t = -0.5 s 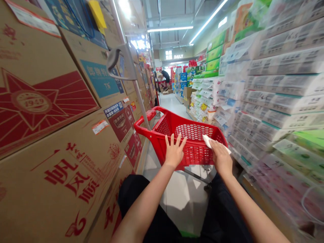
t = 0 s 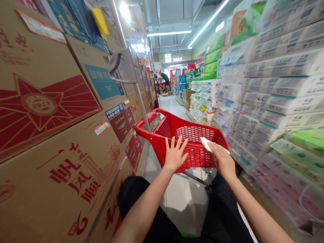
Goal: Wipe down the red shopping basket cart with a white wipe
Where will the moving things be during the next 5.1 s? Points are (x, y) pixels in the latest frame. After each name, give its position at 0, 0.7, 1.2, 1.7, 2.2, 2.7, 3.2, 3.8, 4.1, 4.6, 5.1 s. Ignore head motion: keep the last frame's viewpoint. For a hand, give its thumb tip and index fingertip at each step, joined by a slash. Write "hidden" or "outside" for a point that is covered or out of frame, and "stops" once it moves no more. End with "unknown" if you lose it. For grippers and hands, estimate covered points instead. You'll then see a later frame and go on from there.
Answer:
white wipe: (208, 144) (201, 142) (185, 141) (183, 141) (189, 142) (180, 140) (174, 137) (192, 141) (198, 143) (177, 138) (178, 138)
left hand: (188, 154)/(188, 140) (181, 150)/(181, 137) (180, 149)/(178, 135) (178, 151)/(178, 136) (170, 149)/(174, 137) (165, 150)/(170, 135) (167, 149)/(168, 135) (165, 146)/(168, 131) (169, 147)/(170, 133) (167, 147)/(169, 131) (171, 147)/(172, 132)
right hand: (215, 154)/(209, 143) (209, 153)/(201, 143) (191, 150)/(184, 141) (187, 150)/(180, 140) (194, 151)/(187, 141) (187, 150)/(179, 141) (179, 148)/(172, 138) (198, 151)/(191, 141) (203, 152)/(196, 142) (184, 149)/(176, 140) (181, 147)/(174, 137)

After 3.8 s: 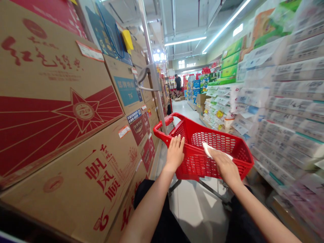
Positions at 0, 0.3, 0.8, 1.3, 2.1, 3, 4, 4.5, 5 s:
red shopping basket cart: (201, 148) (202, 150) (203, 150) (205, 151) (202, 149) (199, 147) (198, 145) (196, 144) (196, 143)
white wipe: (210, 150) (217, 152) (194, 146) (195, 145) (199, 147) (226, 156) (220, 160) (219, 162) (218, 164)
left hand: (181, 152)/(185, 138) (185, 154)/(186, 139) (183, 154)/(185, 138) (187, 155)/(189, 138) (189, 156)/(191, 142) (197, 160)/(200, 148) (201, 163)/(202, 149) (199, 164)/(203, 155) (209, 171)/(208, 151)
right hand: (218, 162)/(210, 150) (224, 163)/(215, 151) (202, 158)/(193, 147) (198, 155)/(191, 144) (205, 157)/(198, 146) (235, 167)/(226, 154) (232, 175)/(221, 160) (231, 172)/(221, 161) (221, 175)/(211, 162)

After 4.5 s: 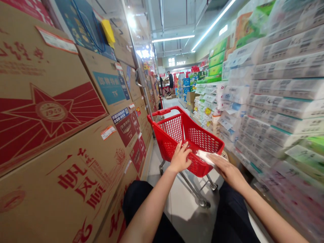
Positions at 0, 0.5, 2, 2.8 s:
left hand: (188, 160)/(191, 152) (198, 167)/(196, 147) (183, 169)/(183, 148) (191, 169)/(188, 149)
right hand: (217, 166)/(208, 156) (208, 169)/(199, 158) (214, 163)/(205, 153) (209, 160)/(204, 156)

